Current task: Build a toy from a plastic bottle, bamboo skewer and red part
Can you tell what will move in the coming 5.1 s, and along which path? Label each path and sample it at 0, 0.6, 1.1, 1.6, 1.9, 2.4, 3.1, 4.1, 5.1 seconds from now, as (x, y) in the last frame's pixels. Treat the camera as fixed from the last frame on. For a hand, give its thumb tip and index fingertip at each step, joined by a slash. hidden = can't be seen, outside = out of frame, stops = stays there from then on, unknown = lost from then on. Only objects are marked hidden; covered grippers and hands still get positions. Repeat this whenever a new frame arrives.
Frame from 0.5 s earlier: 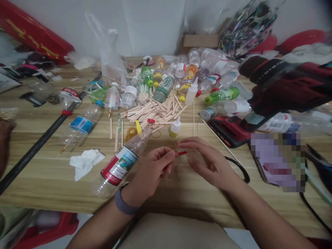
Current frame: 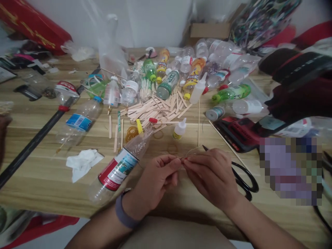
red plastic ring: (183, 160) (179, 153) (182, 158) (184, 163) (185, 166) hidden hidden hidden (187, 167)
thin string: (181, 159) (178, 158) (180, 163) (185, 170) (185, 170) (184, 171) (186, 170) (187, 172) (184, 169)
left hand: (186, 157)/(177, 171) (179, 151)/(177, 164) (182, 161)/(187, 171) (184, 171)/(187, 181) (185, 172)/(185, 181) (180, 172)/(181, 180) (181, 172)/(185, 178) (185, 175)/(184, 179) (185, 167)/(181, 173)
right hand: (188, 164)/(182, 167) (186, 162)/(178, 159) (186, 166)/(183, 165) (184, 167)/(187, 172) (186, 164)/(187, 169) (187, 170)/(186, 176) (190, 171)/(190, 176) (191, 167)/(187, 171) (190, 169)/(186, 167)

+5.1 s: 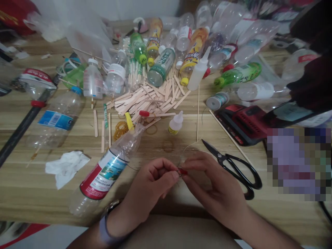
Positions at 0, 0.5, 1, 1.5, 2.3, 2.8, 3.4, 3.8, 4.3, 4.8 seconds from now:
red plastic ring: (183, 172) (181, 170) (186, 167) (186, 172) (193, 188) (192, 189) (191, 190) (187, 183) (183, 175) (182, 169)
thin string: (179, 174) (180, 172) (181, 169) (183, 172) (184, 178) (184, 178) (186, 176) (186, 177) (179, 177) (179, 175)
left hand: (180, 172)/(176, 177) (181, 171)/(176, 177) (183, 171)/(181, 169) (183, 171)/(184, 171) (185, 176)/(181, 182) (188, 182)/(186, 183) (185, 184)/(181, 189) (186, 200)/(191, 185) (177, 172)/(180, 174) (187, 175)/(175, 177)
right hand: (186, 172)/(182, 172) (186, 175)/(183, 177) (192, 166)/(193, 174) (191, 165)/(192, 174) (186, 172)/(190, 180) (186, 173)/(186, 182) (183, 172)/(190, 181) (181, 178)/(189, 183) (186, 180)/(190, 174) (189, 176)/(179, 172)

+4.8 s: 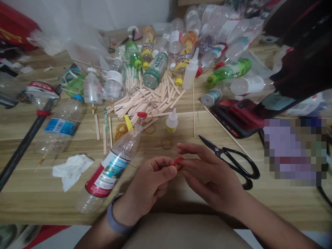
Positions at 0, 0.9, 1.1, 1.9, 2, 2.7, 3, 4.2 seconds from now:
thin string: (176, 168) (183, 173) (183, 174) (180, 170) (179, 170) (178, 174) (178, 171) (176, 167)
left hand: (182, 167)/(173, 171) (179, 170)/(183, 171) (178, 172)/(182, 173) (176, 167)/(178, 172) (175, 167)/(177, 172) (174, 168)/(176, 171) (173, 167)/(172, 173) (175, 168)/(175, 178)
right hand: (186, 169)/(176, 166) (186, 171)/(186, 179) (186, 173)/(186, 180) (187, 170)/(186, 177) (186, 171)/(184, 178) (186, 184)/(181, 193) (188, 183)/(183, 192) (185, 170)/(180, 148)

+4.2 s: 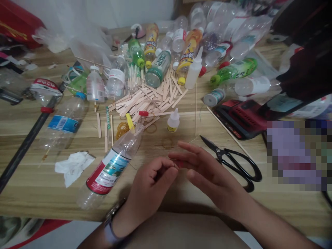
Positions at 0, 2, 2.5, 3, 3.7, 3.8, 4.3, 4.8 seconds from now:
red plastic ring: (177, 167) hidden hidden (180, 198) (183, 188) (182, 186) (184, 185) (184, 184)
thin string: (177, 167) (175, 177) (178, 190) (175, 187) (175, 183) (173, 180) (173, 180) (175, 185)
left hand: (176, 168)/(176, 177) (183, 206)/(184, 207) (176, 195)/(182, 202) (169, 190)/(174, 195) (166, 184)/(176, 190) (165, 183)/(174, 188) (166, 181)/(172, 189) (171, 191)/(175, 179)

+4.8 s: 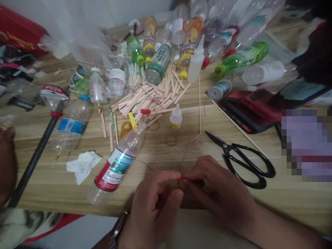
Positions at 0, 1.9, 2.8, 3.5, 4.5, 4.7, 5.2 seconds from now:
red plastic ring: (189, 181) (182, 182) (182, 170) (190, 181) (185, 173) (184, 174) (183, 174)
thin string: (179, 182) (174, 177) (181, 183) (185, 179) (185, 185) (184, 185) (187, 187)
left hand: (175, 189)/(179, 176) (178, 172)/(172, 187) (179, 171)/(180, 176) (182, 182)/(189, 180) (182, 180)/(181, 187) (182, 180)/(181, 187) (184, 192)/(190, 199)

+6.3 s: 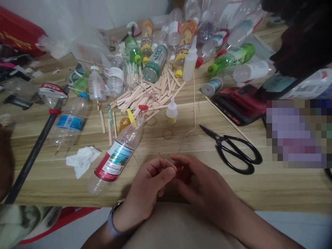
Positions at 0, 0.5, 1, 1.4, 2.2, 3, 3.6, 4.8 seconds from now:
red plastic ring: (178, 169) (180, 173) (185, 174) hidden hidden (186, 167) (189, 187) hidden
thin string: (175, 172) (176, 175) (173, 179) (178, 179) (179, 172) (180, 176) (182, 182) (178, 170)
left hand: (180, 167)/(171, 176) (175, 174)/(172, 181) (173, 181)/(169, 187) (171, 180)/(175, 185) (181, 169)/(170, 179) (182, 172)/(173, 178) (182, 179)/(176, 187) (167, 180)/(168, 192)
right hand: (179, 177)/(166, 163) (178, 175)/(170, 174) (180, 177)/(176, 186) (183, 179)/(182, 191) (184, 174)/(177, 173) (199, 166)/(209, 177) (202, 164)/(208, 181) (186, 188)/(189, 200)

